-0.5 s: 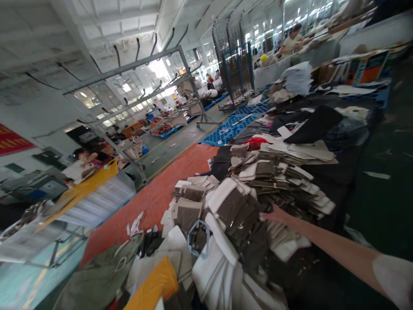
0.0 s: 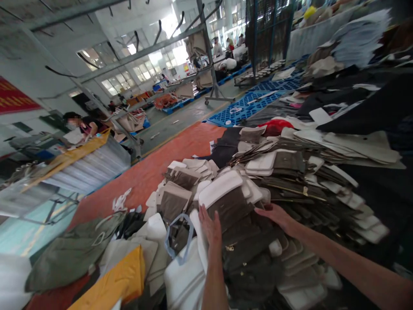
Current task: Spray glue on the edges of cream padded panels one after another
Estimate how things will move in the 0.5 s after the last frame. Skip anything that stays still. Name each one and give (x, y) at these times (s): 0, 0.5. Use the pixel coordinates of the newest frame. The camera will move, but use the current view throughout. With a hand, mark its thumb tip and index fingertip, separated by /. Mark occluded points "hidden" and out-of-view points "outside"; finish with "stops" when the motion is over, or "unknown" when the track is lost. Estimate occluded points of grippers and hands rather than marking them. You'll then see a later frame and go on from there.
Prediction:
stack of cream and olive padded panels: (231, 211) (236, 199)
right hand: (255, 206)/(257, 210) (247, 215)/(245, 213)

